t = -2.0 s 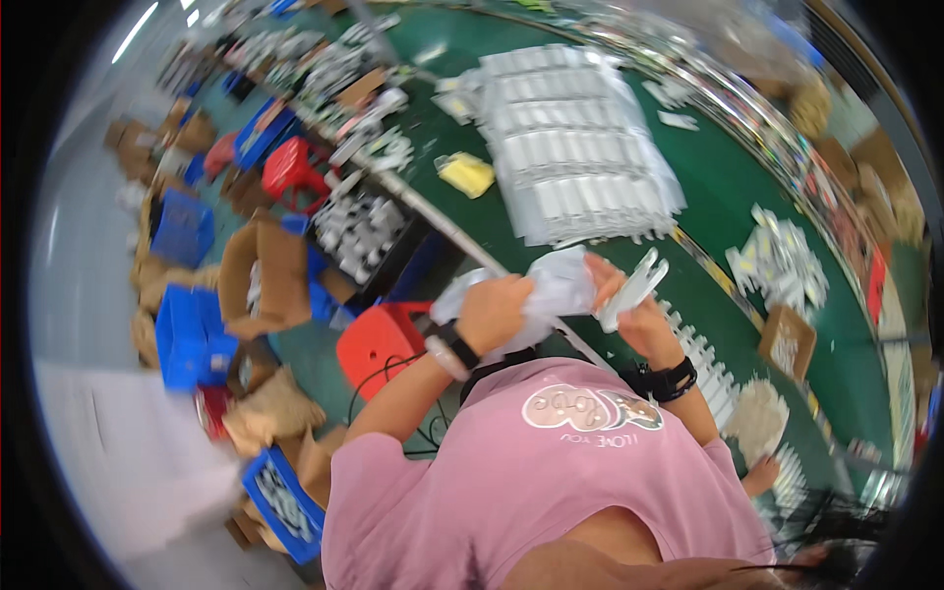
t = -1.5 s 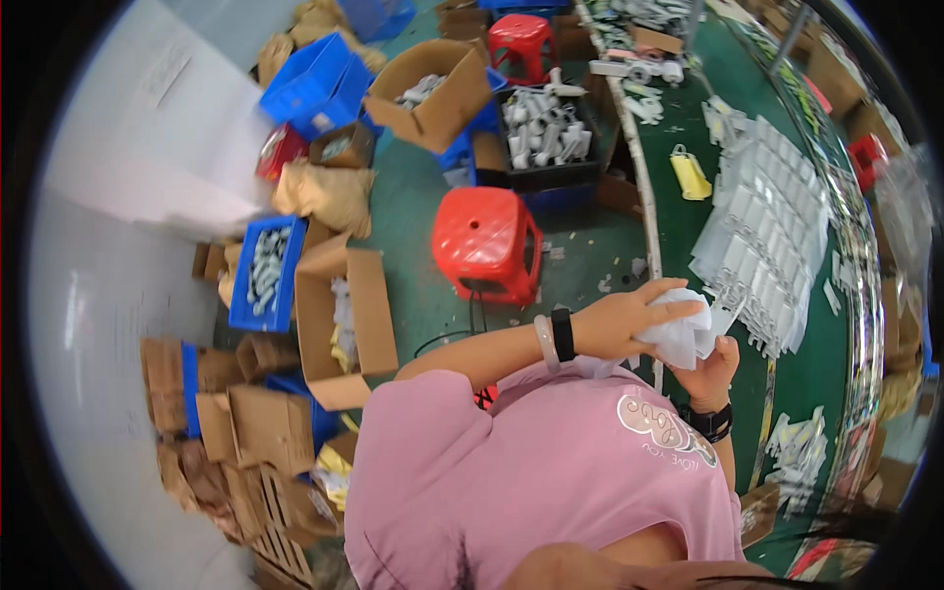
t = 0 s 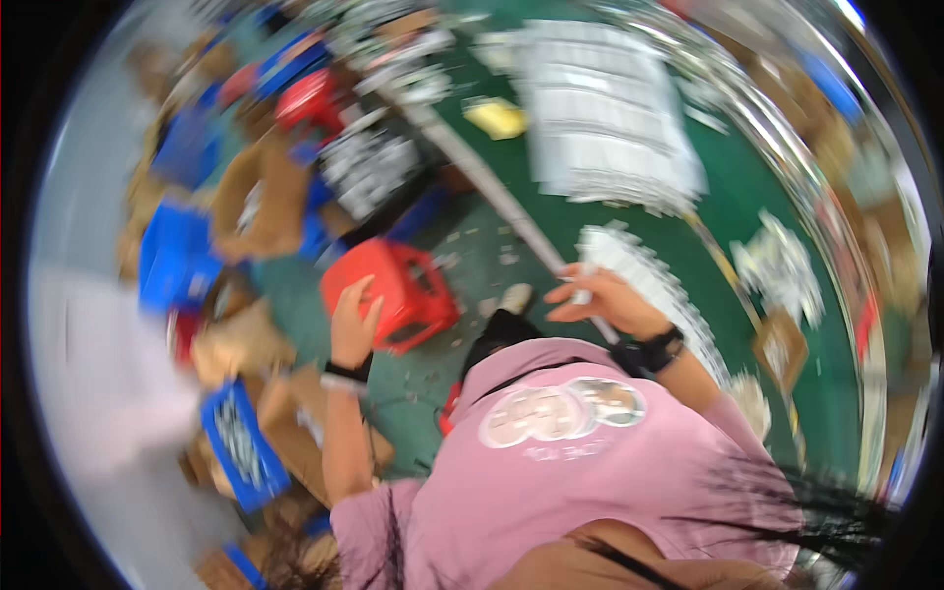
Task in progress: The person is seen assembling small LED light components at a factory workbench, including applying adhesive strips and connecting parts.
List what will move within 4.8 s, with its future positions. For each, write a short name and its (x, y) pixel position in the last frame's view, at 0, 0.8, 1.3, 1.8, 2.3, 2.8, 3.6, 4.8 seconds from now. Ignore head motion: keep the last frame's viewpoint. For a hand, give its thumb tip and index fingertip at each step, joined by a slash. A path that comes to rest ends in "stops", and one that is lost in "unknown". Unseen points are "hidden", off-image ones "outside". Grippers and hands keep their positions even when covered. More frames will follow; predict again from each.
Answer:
white plastic LED housing: hidden (585, 231) (592, 232) (599, 233) (607, 233) stops
left hand: (382, 307)/(374, 288) (551, 258)/(566, 251) (530, 253)/(544, 257) (515, 242)/(531, 240) (562, 218)/(575, 221) (788, 399)/(758, 420) (638, 296)/(653, 297) (551, 231)/(556, 212)
right hand: (580, 277)/(562, 273) (609, 283)/(591, 286) (509, 117)/(513, 128) (437, 131)/(453, 132) (663, 276)/(657, 279) (643, 374)/(628, 370) (669, 381)/(666, 374) (694, 425)/(713, 419)

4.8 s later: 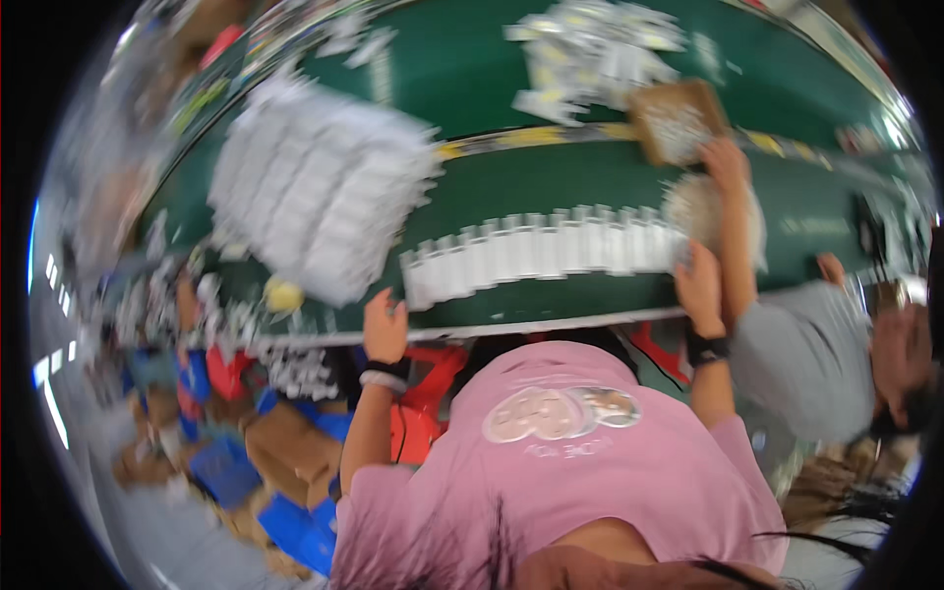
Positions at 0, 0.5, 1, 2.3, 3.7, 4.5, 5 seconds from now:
yellow adhesive strip sheets: (283, 295) (290, 289) (244, 303) (306, 198) hidden (354, 151) (354, 151)
clear plastic bag of small white parts: (90, 149) (90, 149) (90, 149) hidden (376, 179) (571, 166) (571, 137)
left hand: (401, 307)/(387, 290) (285, 291)/(301, 309) (243, 318)/(241, 316) unknown
right hand: (680, 267)/(692, 242) (696, 258)/(706, 236) (623, 296)/(635, 273) (320, 183)/(319, 132) unknown

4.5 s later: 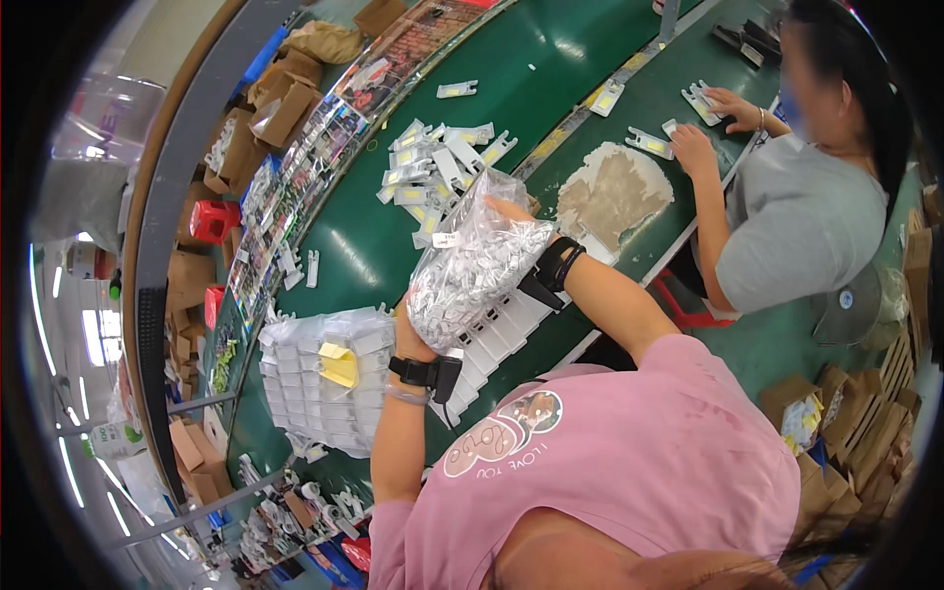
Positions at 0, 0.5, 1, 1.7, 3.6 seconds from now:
clear plastic bag of small white parts: (472, 265) (443, 270) (441, 277) (448, 266) (451, 264)
left hand: (414, 282)/(443, 266) (396, 271)/(414, 249) (392, 256)/(411, 238) (370, 236)/(401, 224) (365, 266)/(397, 243)
right hand: (487, 199)/(476, 202) (506, 199)/(484, 216) (518, 234)/(503, 217) (527, 216)/(511, 197) (523, 195)/(511, 172)

